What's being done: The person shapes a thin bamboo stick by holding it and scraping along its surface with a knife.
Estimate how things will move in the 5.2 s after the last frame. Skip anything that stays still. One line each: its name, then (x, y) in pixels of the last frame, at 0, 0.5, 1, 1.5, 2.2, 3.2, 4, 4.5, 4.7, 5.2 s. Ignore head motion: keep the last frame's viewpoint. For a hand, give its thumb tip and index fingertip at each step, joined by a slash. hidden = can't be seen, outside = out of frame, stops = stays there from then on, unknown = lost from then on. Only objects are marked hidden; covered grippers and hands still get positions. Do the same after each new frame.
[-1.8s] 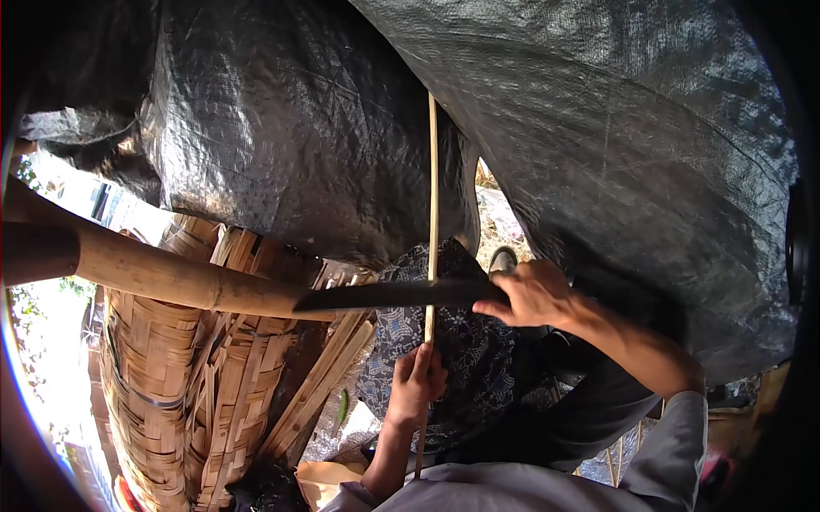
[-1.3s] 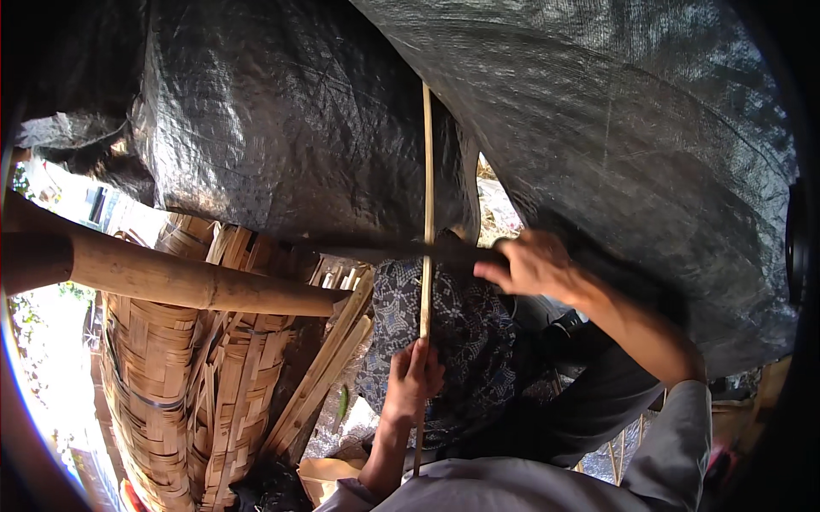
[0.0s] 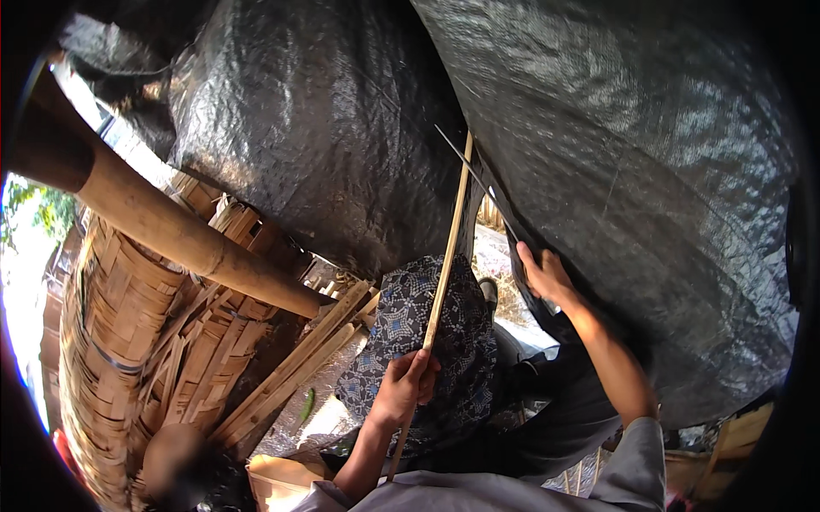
thin bamboo stick: (439, 297) (438, 307) (433, 285) (436, 293) (429, 274) (435, 292) (423, 296) (417, 294) (419, 294) (426, 281)
long dark-bladed knife: (486, 191) (512, 253) (414, 311) (398, 331) (406, 288) (413, 339) (402, 332) (404, 312) (397, 330) (423, 292)
left hand: (420, 348)/(433, 368) (419, 374)/(438, 384) (425, 356)/(428, 369) (425, 362)/(427, 377) (417, 359)/(419, 383) (421, 369)/(420, 384) (410, 364)/(413, 384) (397, 358)/(396, 384) (404, 362)/(401, 384) (410, 360)/(407, 380)
right hand: (518, 245)/(528, 273) (528, 313)/(529, 324) (484, 346)/(503, 323) (460, 345)/(486, 317) (472, 312)/(498, 297) (479, 353)/(508, 329) (465, 349)/(492, 326) (461, 336)/(487, 313) (462, 348)/(491, 327) (477, 321)/(503, 307)

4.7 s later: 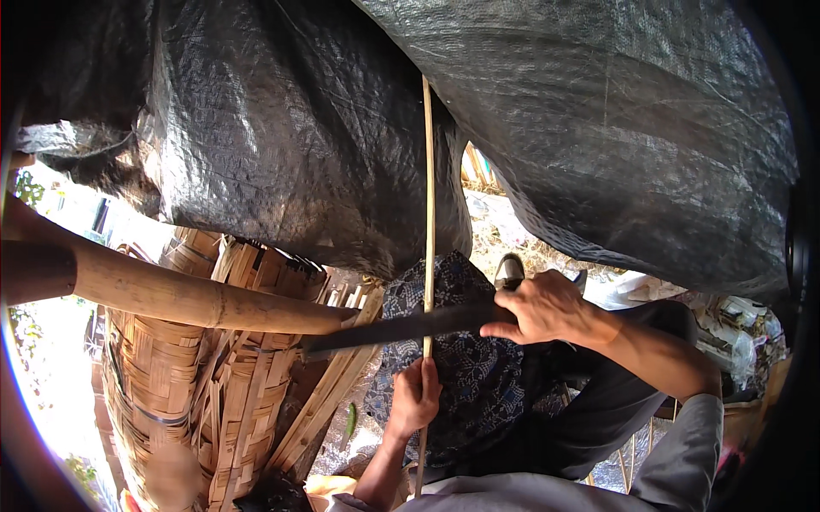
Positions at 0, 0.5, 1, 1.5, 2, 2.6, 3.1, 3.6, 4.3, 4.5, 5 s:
thin bamboo stick: (429, 282) (432, 266) (431, 265) (433, 266) (430, 272) (427, 269) (427, 262) (436, 266) (443, 257) (448, 254) (440, 247)
long dark-bladed knife: (413, 326) (430, 279) (431, 278) (428, 300) (433, 219) (421, 255) (414, 238) (414, 348) (431, 339) (473, 102) (437, 190)
left hand: (429, 359)/(433, 383) (434, 356)/(437, 377) (435, 357)/(436, 378) (438, 358)/(436, 377) (436, 349)/(436, 369) (436, 343)/(434, 361) (438, 347)/(435, 367) (443, 346)/(441, 364) (448, 341)/(448, 349) (457, 347)/(455, 360) (443, 344)/(445, 369)
right hand: (487, 330)/(516, 299) (495, 296)/(524, 273) (499, 288)/(530, 271) (497, 295)/(516, 262) (500, 236)/(525, 220) (485, 259)/(508, 231) (485, 266)/(513, 244) (476, 322)/(504, 285) (482, 297)/(504, 262) (509, 143)/(539, 154) (501, 210)/(525, 205)

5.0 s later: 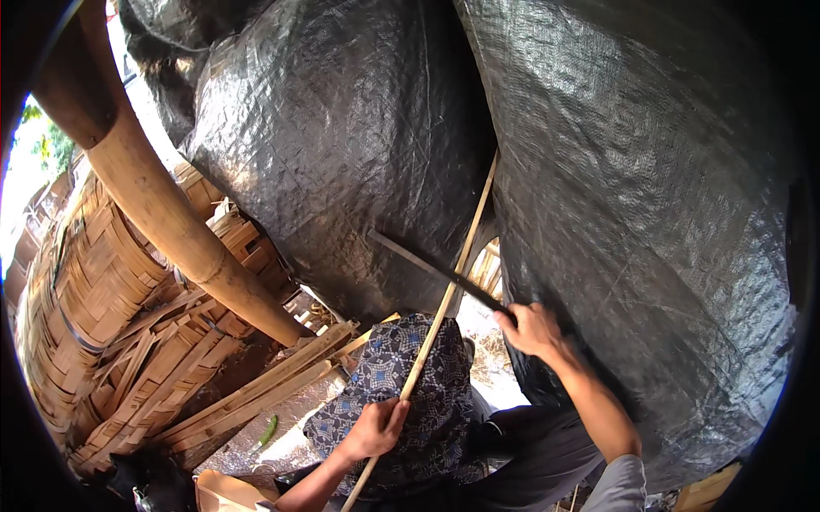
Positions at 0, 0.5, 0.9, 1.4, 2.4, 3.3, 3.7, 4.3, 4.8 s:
thin bamboo stick: (436, 325) (381, 342) (406, 354) (432, 356) (436, 341) (419, 342) (420, 357) (425, 345) (428, 354)
long dark-bladed knife: (448, 274) (412, 328) (459, 338) (447, 392) (453, 276) (389, 371) (417, 347) (398, 378) (428, 335)
left hand: (405, 403)/(396, 424) (345, 418)/(348, 419) (368, 444)/(373, 443) (407, 411)/(421, 409) (411, 405)/(421, 404) (398, 400)/(406, 401) (401, 400)/(410, 403) (402, 402)/(405, 413) (407, 408)/(405, 420)
right hand: (494, 316)/(510, 318) (466, 374)/(480, 361) (489, 401)/(498, 389) (481, 442)/(500, 431) (494, 331)/(508, 329) (446, 395)/(470, 376) (470, 377)/(489, 366) (458, 399)/(478, 378) (477, 375)/(494, 361)

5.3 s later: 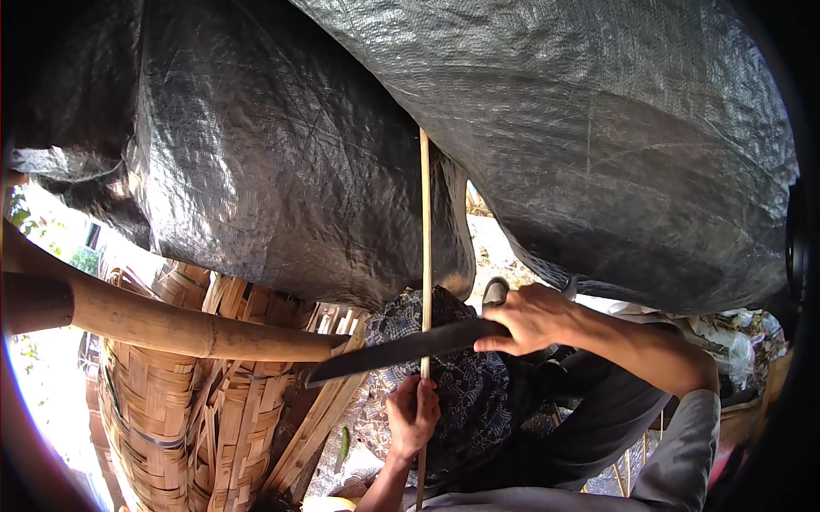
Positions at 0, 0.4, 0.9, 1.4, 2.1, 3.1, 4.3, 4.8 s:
thin bamboo stick: (427, 312) (433, 319) (432, 300) (434, 294) (433, 318) (430, 319) (431, 307) (432, 300)
long dark-bladed knife: (413, 347) (422, 215) (400, 320) (406, 312) (391, 292) (404, 304) (413, 331) (414, 316)
right hand: (480, 349)/(499, 321) (479, 258)/(503, 257) (469, 329)/(491, 303) (473, 316)/(487, 291) (462, 311)/(479, 295) (469, 314)/(486, 303) (475, 321)/(491, 299) (476, 306)/(498, 287)

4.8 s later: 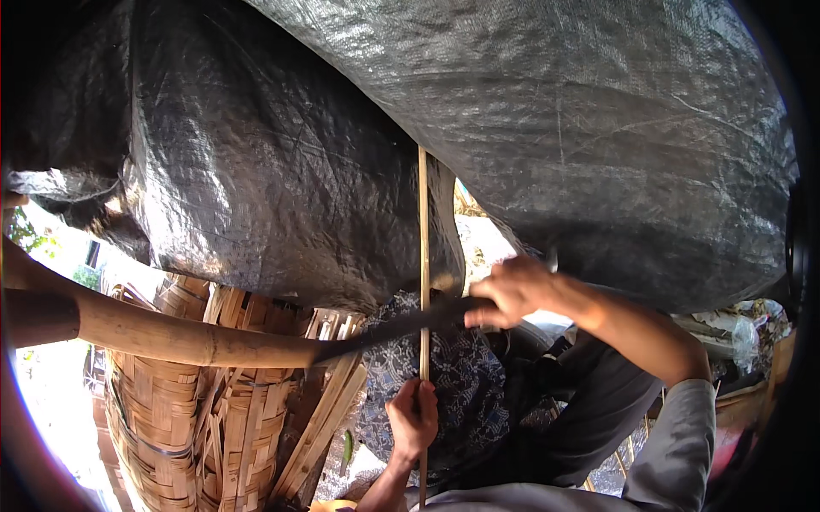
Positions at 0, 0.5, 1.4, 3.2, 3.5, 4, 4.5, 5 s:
thin bamboo stick: (425, 307) (426, 329) (430, 335) (437, 314) (442, 316) (440, 318) (438, 318) (442, 326)
long dark-bladed knife: (407, 324) (399, 278) (399, 286) (417, 410) (433, 392) (424, 426) (416, 438) (424, 425)
left hand: (425, 382)/(431, 387) (427, 383)/(434, 388) (420, 399)/(433, 391) (433, 423)/(448, 432) (436, 417)/(450, 427) (435, 422)/(448, 428) (432, 427)/(445, 429) (435, 429)/(447, 435)
right hand: (468, 314)/(491, 293) (468, 280)/(490, 267) (462, 302)/(475, 272) (476, 413)/(497, 384) (490, 392)/(503, 361) (485, 420)/(502, 390) (476, 432)/(499, 400) (484, 427)/(505, 393)

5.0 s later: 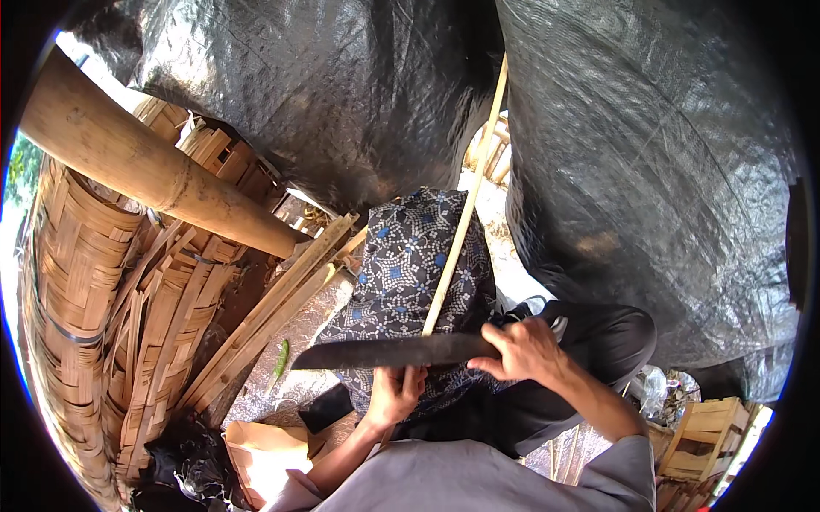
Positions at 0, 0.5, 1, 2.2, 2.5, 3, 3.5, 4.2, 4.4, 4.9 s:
thin bamboo stick: (456, 247) (453, 251) (440, 253) (423, 251) (424, 256) (424, 253) (430, 253) (433, 248) (434, 261) (442, 258)
long dark-bladed knife: (402, 351) (401, 333) (395, 307) (384, 283) (396, 279) (389, 288) (384, 334) (382, 293) (415, 239) (422, 229)
left hand: (418, 357)/(425, 367) (416, 355)/(424, 369) (406, 357)/(416, 367) (394, 343)/(401, 357) (397, 343)/(402, 357) (400, 343)/(405, 355) (404, 347)/(412, 355) (415, 339)/(421, 348) (417, 339)/(424, 347) (425, 330)/(432, 337)
right hand: (471, 365)/(495, 336) (468, 352)/(494, 324) (467, 319)/(489, 300) (445, 332)/(460, 318) (454, 317)/(469, 300) (451, 326)/(468, 308) (449, 333)/(468, 310) (453, 322)/(471, 304) (467, 292)/(484, 279) (473, 272)/(487, 263)

